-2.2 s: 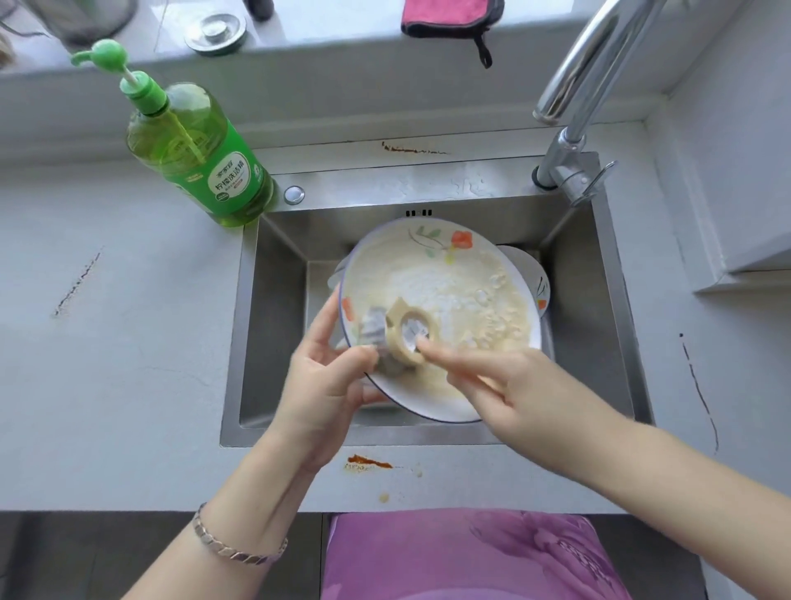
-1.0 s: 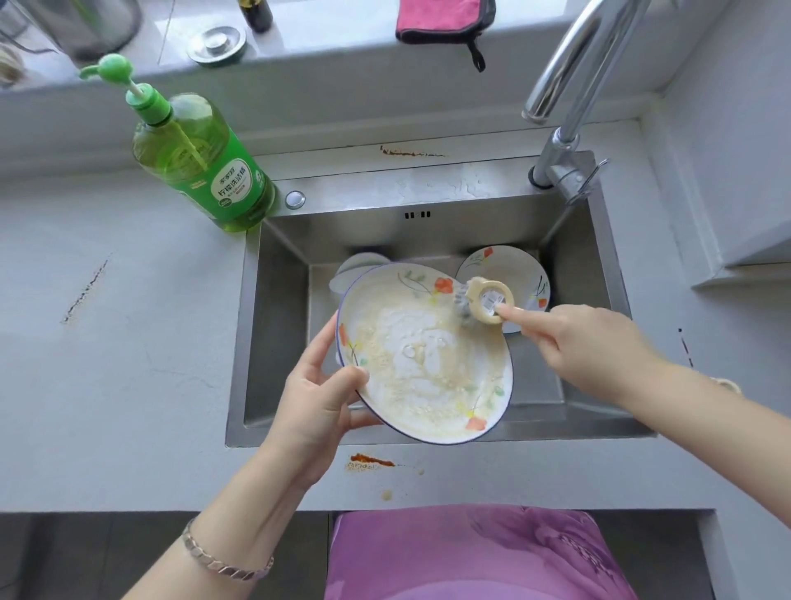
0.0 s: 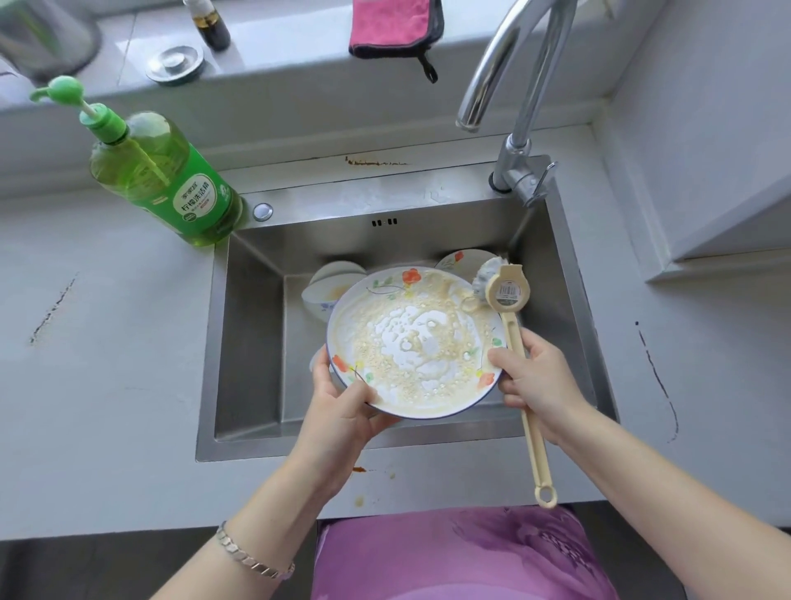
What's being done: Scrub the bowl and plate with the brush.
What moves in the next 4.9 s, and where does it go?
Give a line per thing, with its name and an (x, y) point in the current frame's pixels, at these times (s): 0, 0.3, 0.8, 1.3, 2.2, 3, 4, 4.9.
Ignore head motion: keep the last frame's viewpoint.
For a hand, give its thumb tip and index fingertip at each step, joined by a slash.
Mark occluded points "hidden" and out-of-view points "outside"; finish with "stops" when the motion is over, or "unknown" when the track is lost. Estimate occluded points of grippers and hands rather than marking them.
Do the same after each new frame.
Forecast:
white floral deep plate: (417, 343) (435, 337) (428, 327) (393, 333) (375, 334) (372, 329) (408, 317) (413, 398)
beige long-handled dish brush: (508, 294) (525, 275) (519, 252) (458, 301) (464, 271) (442, 270) (507, 289) (471, 288)
left hand: (373, 392)/(353, 331) (406, 408)/(401, 333) (396, 363)/(387, 353) (389, 369)/(385, 278) (372, 366)/(362, 287) (369, 355)/(334, 278) (382, 351)/(330, 285) (390, 406)/(375, 315)
right hand: (490, 358)/(482, 347) (511, 345)/(507, 339) (514, 283)/(509, 304) (478, 357)/(463, 296) (477, 301)/(456, 257) (467, 320)/(451, 266) (454, 350)/(492, 276) (448, 358)/(464, 279)

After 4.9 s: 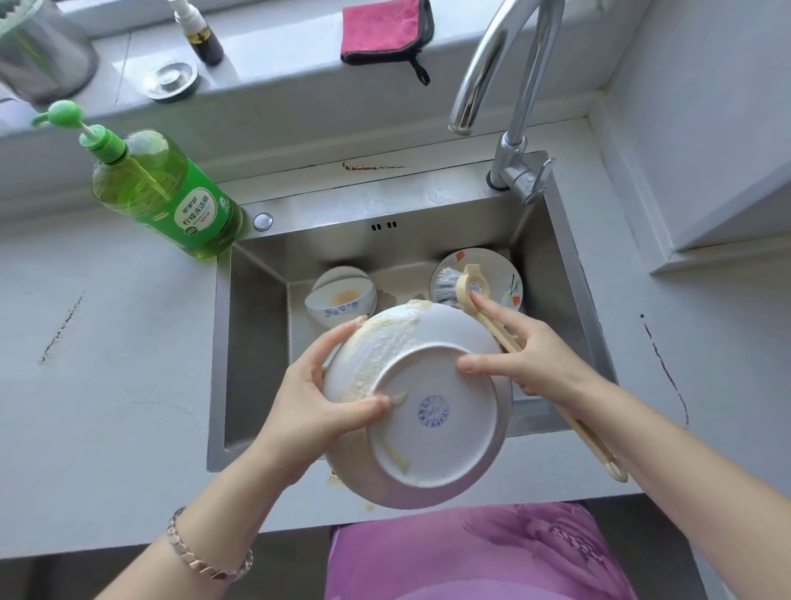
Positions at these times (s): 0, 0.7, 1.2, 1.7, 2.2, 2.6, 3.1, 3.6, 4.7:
white floral deep plate: (418, 403) (377, 382) (369, 372) (371, 377) (361, 375) (358, 357) (346, 334) (334, 308) (313, 290)
beige long-handled dish brush: (471, 291) (418, 300) (428, 294) (423, 285) (440, 305) (438, 290) (455, 308) (441, 317) (394, 343)
left hand: (394, 413)/(376, 322) (381, 386)/(355, 298) (374, 381)/(358, 294) (370, 372)/(339, 295) (365, 374)/(329, 302) (363, 358)/(319, 286) (347, 331)/(292, 270) (319, 288)/(257, 255) (308, 270)/(229, 256)
right hand: (451, 361)/(464, 281) (441, 338)/(413, 293) (451, 328)/(425, 290) (447, 320)/(427, 282) (454, 333)/(436, 303) (457, 317)/(442, 280) (467, 332)/(456, 303) (453, 345)/(439, 315) (412, 392)/(390, 344)

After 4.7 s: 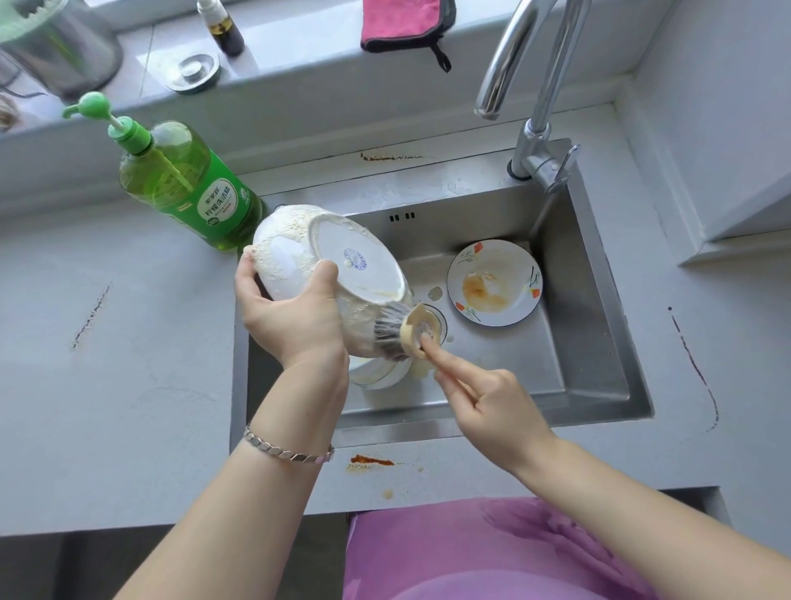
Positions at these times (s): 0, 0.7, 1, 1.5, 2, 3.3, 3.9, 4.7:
white floral deep plate: (336, 278) (344, 278) (346, 272) (384, 319) (384, 344) (391, 357) (380, 349) (483, 364)
beige long-handled dish brush: (418, 332) (424, 351) (436, 342) (473, 308) (447, 324) (420, 302) (420, 341) (609, 322)
left hand: (331, 258)/(254, 244) (334, 259)/(260, 242) (337, 253)/(263, 235) (374, 300)/(320, 247) (376, 320)/(330, 270) (390, 342)/(342, 284) (376, 329)/(327, 280) (490, 375)/(501, 338)
right hand: (435, 380)/(414, 331) (446, 391)/(423, 347) (460, 380)/(441, 344) (493, 343)/(485, 300) (461, 358)/(438, 329) (439, 342)/(414, 308) (439, 381)/(416, 343) (609, 352)/(607, 317)

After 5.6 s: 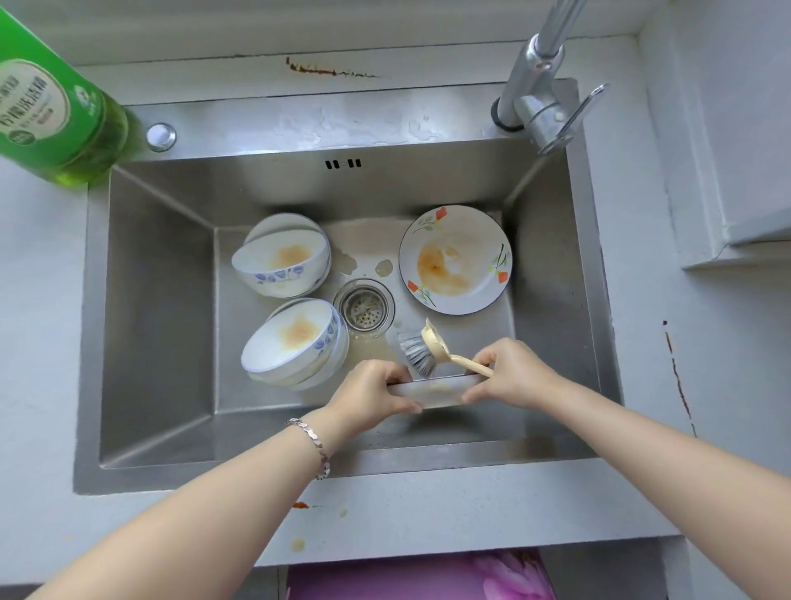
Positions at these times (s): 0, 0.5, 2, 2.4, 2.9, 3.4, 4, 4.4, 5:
white floral deep plate: (436, 391) (444, 383) (416, 380) stops
white floral plate with blue rim: (455, 260) (455, 260) (458, 258) (459, 257) (420, 295) (342, 403) (331, 435) (309, 424) (324, 417)
beige long-handled dish brush: (433, 348) (416, 396) (501, 261) (537, 255) (512, 255) (345, 406) (345, 402) (382, 452) (326, 334)
left hand: (418, 410)/(408, 398) (338, 416)/(338, 399) (412, 285)/(409, 264) (414, 286)/(415, 269) (354, 338)/(367, 309) (277, 463)/(282, 344) (251, 504)/(269, 347) (235, 493)/(246, 345) (229, 487)/(258, 346)
right hand: (457, 401)/(472, 391) (462, 418)/(475, 415) (495, 301)/(507, 289) (532, 302)/(541, 276) (540, 304)/(526, 280) (387, 441)/(351, 413) (400, 449)/(349, 413) (429, 498)/(377, 471) (377, 377)/(337, 347)

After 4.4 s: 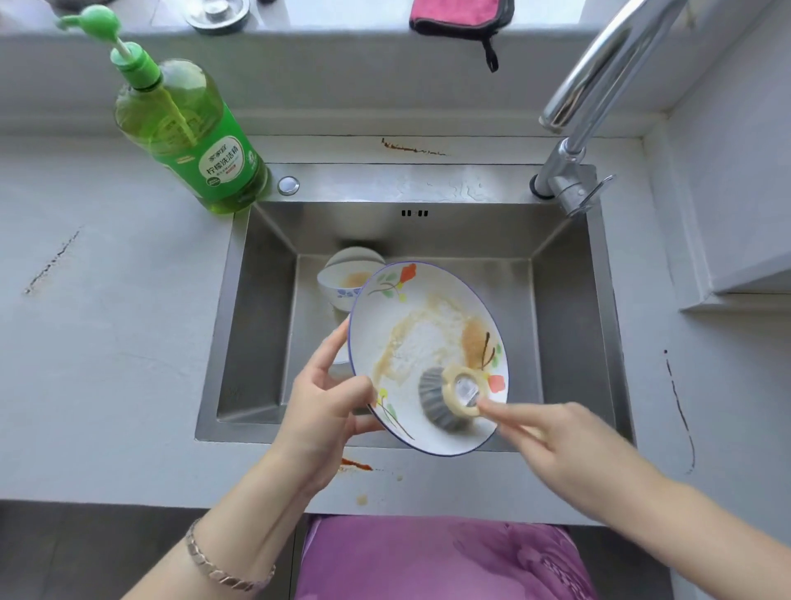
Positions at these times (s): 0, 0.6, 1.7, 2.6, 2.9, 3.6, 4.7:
white floral plate with blue rim: (428, 358) (437, 355) (451, 359) (454, 386) (412, 362) (430, 338) (410, 343)
beige long-handled dish brush: (461, 392) (431, 314) (424, 288) (416, 322) (470, 357) (435, 352) (458, 391)
left hand: (375, 400)/(376, 318) (373, 394)/(383, 319) (389, 391)/(416, 327) (383, 415)/(411, 354) (351, 403)/(363, 331) (373, 380)/(381, 303) (329, 391)/(347, 306)
right hand: (490, 423)/(458, 403) (461, 342)/(436, 323) (442, 330)/(427, 300) (441, 356)/(416, 325) (501, 374)/(470, 352) (463, 386)/(438, 359) (492, 415)/(459, 397)

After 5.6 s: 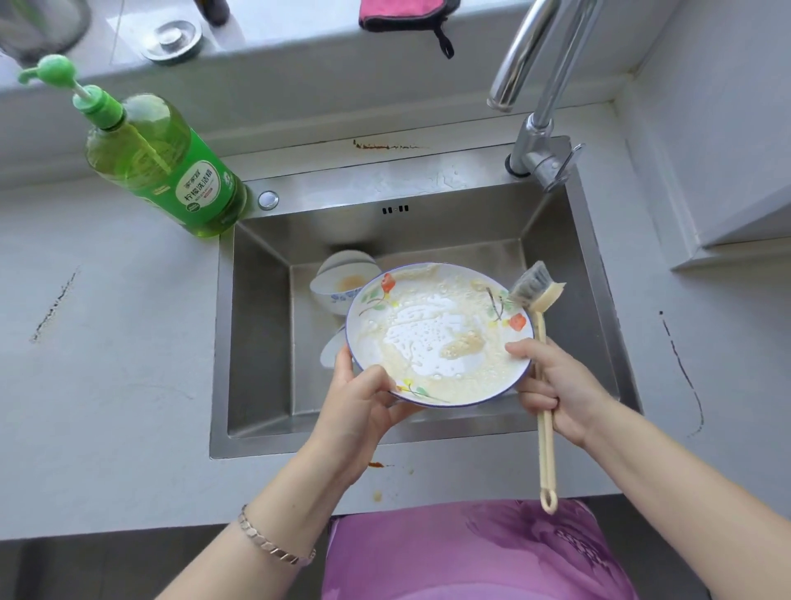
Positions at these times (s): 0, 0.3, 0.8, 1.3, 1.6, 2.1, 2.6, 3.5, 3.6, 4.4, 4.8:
white floral plate with blue rim: (439, 334) (456, 322) (470, 346) (382, 361) (383, 378) (370, 383) (373, 374) (395, 329) (403, 328) (425, 376) (390, 381)
beige long-handled dish brush: (541, 297) (551, 275) (503, 271) (446, 286) (438, 293) (412, 304) (428, 291) (508, 301) (513, 300) (482, 248) (458, 283)
left hand: (403, 383)/(390, 327) (404, 403)/(394, 319) (432, 379)/(479, 359) (394, 363)/(371, 284) (395, 374)/(371, 296) (383, 384)/(372, 297) (384, 384)/(373, 296) (386, 348)/(321, 278) (394, 350)/(328, 280) (394, 377)/(376, 279) (393, 383)/(378, 297)
right hand: (504, 351)/(513, 346) (526, 335)/(540, 335) (508, 303)/(521, 314) (474, 321)/(447, 278) (461, 319)/(433, 292) (457, 327)/(426, 303) (460, 325)/(432, 299) (472, 339)/(469, 334) (469, 342)/(468, 335) (482, 321)/(465, 291) (489, 297)/(465, 272)

